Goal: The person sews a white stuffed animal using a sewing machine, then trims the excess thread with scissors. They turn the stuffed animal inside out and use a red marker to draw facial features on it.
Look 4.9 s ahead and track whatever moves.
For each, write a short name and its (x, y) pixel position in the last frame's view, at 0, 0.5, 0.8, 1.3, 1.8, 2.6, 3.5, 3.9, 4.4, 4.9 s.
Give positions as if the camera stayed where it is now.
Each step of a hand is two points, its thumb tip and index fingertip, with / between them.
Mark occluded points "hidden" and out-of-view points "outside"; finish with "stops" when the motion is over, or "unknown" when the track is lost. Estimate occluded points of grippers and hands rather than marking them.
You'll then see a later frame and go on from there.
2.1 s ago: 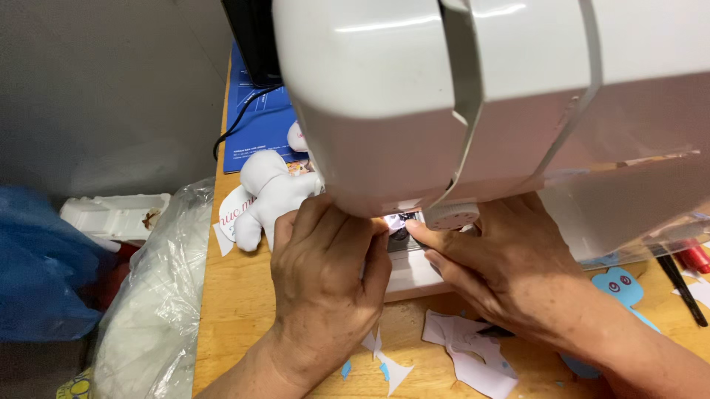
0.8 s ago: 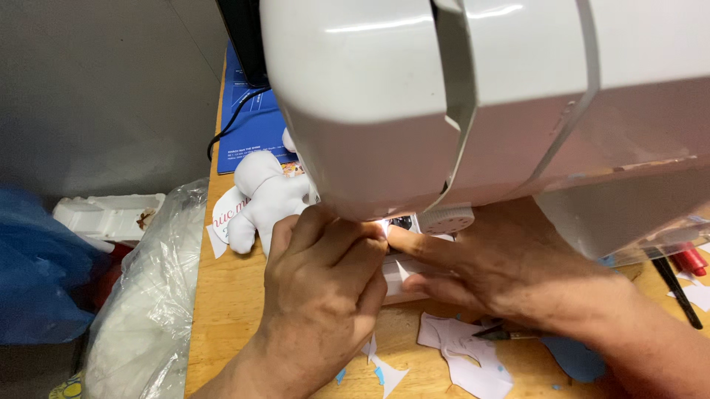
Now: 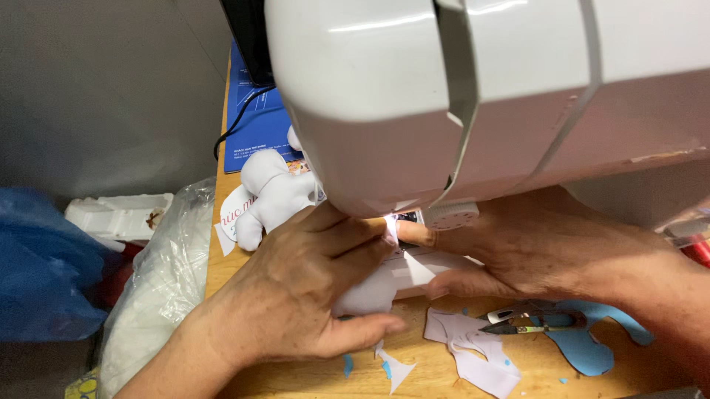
white stuffed animal with drawn face: (366, 283) (376, 261) (376, 258) (385, 287) (391, 286) (388, 285) (390, 287) (387, 289) (388, 298) (379, 293)
left hand: (405, 324)/(410, 245) (393, 281)/(380, 259) (381, 279)/(378, 271) (383, 320)/(396, 257) (382, 317)/(400, 253) (381, 312)/(402, 247) (390, 316)/(400, 260) (385, 314)/(395, 263) (384, 325)/(403, 257) (402, 333)/(393, 265)
right hand: (420, 292)/(379, 220) (398, 271)/(433, 262) (402, 252)/(376, 225) (433, 267)/(394, 232) (446, 255)/(421, 230) (436, 274)/(414, 235) (433, 272)/(408, 226) (431, 262)/(402, 228) (429, 308)/(406, 228) (429, 288)/(411, 242)

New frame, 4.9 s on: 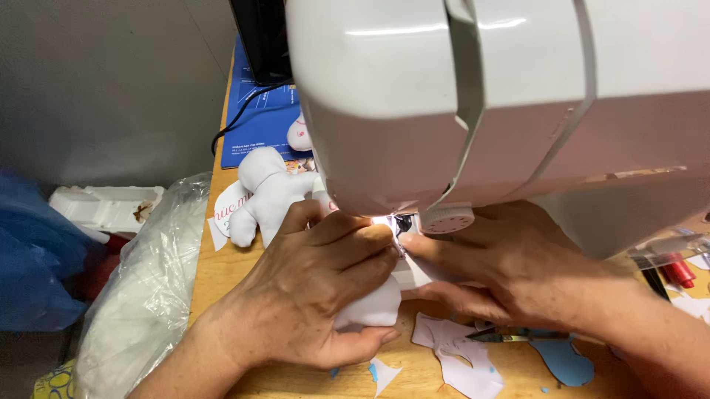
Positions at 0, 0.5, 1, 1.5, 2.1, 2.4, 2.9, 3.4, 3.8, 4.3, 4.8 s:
white stuffed animal with drawn face: (373, 295) (370, 295) (367, 295) (366, 288) (377, 285) (380, 288) (378, 294) (365, 291) (390, 287) (394, 225) (388, 227)
left hand: (393, 334)/(388, 268) (386, 320)/(385, 270) (375, 328)/(391, 266) (379, 332)/(385, 261) (401, 318)/(388, 261) (384, 306)/(388, 262) (381, 310)/(379, 274) (388, 332)/(388, 252) (413, 278)/(381, 273) (395, 250)/(376, 263) (379, 250)/(373, 263)
right hand: (421, 292)/(406, 247) (423, 274)/(399, 231) (421, 311)/(376, 231) (403, 249)/(402, 242) (419, 271)/(382, 239) (437, 261)/(415, 237) (421, 265)/(399, 236) (402, 261)/(415, 259) (403, 273)/(425, 255) (422, 243)/(438, 243) (444, 232)/(457, 240)

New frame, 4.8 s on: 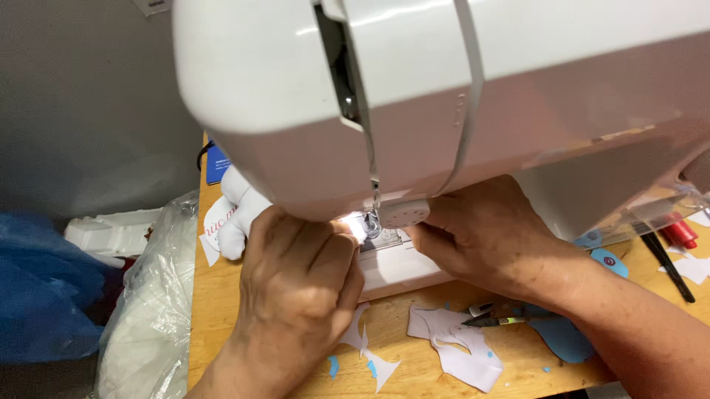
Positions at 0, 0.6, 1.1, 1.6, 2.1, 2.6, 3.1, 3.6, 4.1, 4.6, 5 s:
white stuffed animal with drawn face: (351, 228) outside outside outside outside outside outside outside outside (265, 310) (324, 253)
left hand: (344, 253)/(339, 267) (372, 373)/(378, 365) outside/(391, 390) outside (411, 397)/outside outside outside/(400, 393) outside outside (337, 372)/(338, 352) (371, 350)/(343, 288)
right hand: (414, 224)/(429, 230) (418, 394)/(412, 364) (443, 382)/(442, 370) outside outside/(435, 396) outside outside/(467, 395) outside/(457, 390) outside (330, 322)/(352, 316) (400, 285)/(387, 280)

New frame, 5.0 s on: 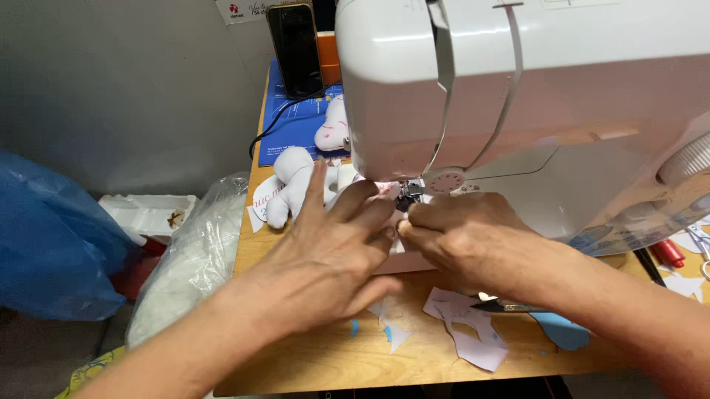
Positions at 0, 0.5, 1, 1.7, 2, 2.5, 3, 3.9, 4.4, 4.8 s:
white stuffed animal with drawn face: (372, 216) (367, 219) (368, 216) (371, 216) (374, 214) (376, 217) (398, 215) stops
left hand: (402, 295)/(383, 246) (384, 317)/(398, 226) (388, 300)/(388, 221) (373, 303)/(391, 222) (387, 296)/(399, 213) (417, 295)/(405, 206) (449, 286)/(418, 203) (431, 270)/(415, 197) (413, 260)/(417, 195) (416, 258)/(417, 193)
right hand: (429, 253)/(421, 244) (427, 246)/(409, 224) (426, 232)/(400, 204) (445, 127)/(452, 123) (451, 124)/(457, 119) (450, 119)/(448, 111) (458, 152)/(471, 136) (446, 210)/(437, 198) stops

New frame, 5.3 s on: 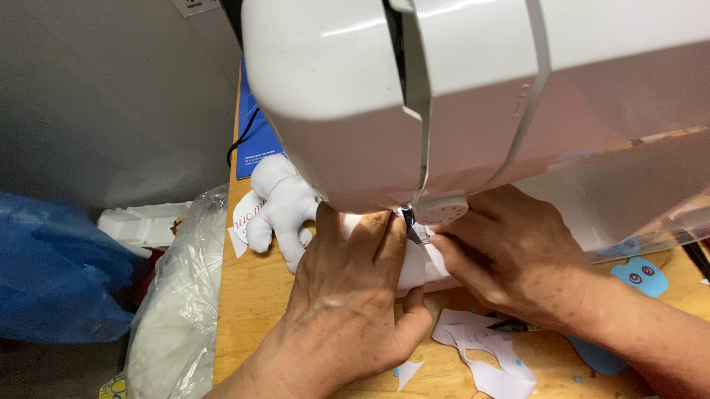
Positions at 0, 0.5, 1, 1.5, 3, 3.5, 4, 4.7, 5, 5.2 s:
white stuffed animal with drawn face: (402, 255) (395, 256) (387, 259) (382, 258) (387, 251) (389, 248) (393, 245) (391, 242) stops
left hand: (413, 297)/(403, 223) (394, 306)/(397, 249) (390, 320)/(391, 237) (395, 298)/(374, 252) (400, 296)/(386, 236) (398, 292)/(391, 226) (414, 288)/(390, 222) (409, 281)/(380, 237) (405, 282)/(374, 247) (401, 279)/(374, 245)
right hand: (439, 244)/(433, 232) (430, 257)/(419, 241) (421, 259)/(397, 228) (413, 288)/(393, 236) (421, 264)/(400, 227) (420, 277)/(412, 233) (428, 273)/(420, 237) (431, 272)/(423, 235) (437, 267)/(423, 238) (435, 269)/(427, 241)

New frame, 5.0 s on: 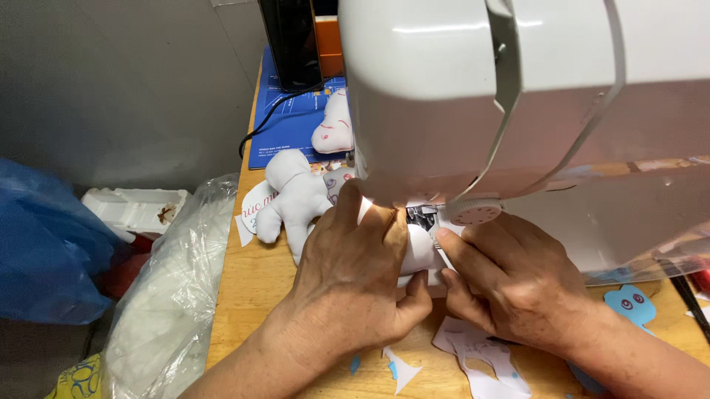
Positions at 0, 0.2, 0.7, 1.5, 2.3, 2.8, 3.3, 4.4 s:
white stuffed animal with drawn face: (408, 239) (408, 238) (404, 236) (401, 239) (382, 246) (358, 253) (337, 268) (299, 394)
left hand: (421, 284)/(394, 246) (417, 280)/(395, 244) (420, 278)/(390, 251) (417, 283)/(388, 246) (406, 294)/(367, 250) (368, 238)/(354, 192) (354, 245)/(340, 214) (310, 361)/(312, 355)
right hand: (453, 273)/(442, 244) (451, 274)/(445, 246) (486, 237)/(483, 236) (479, 154)/(470, 128) (517, 220)/(504, 205) unknown

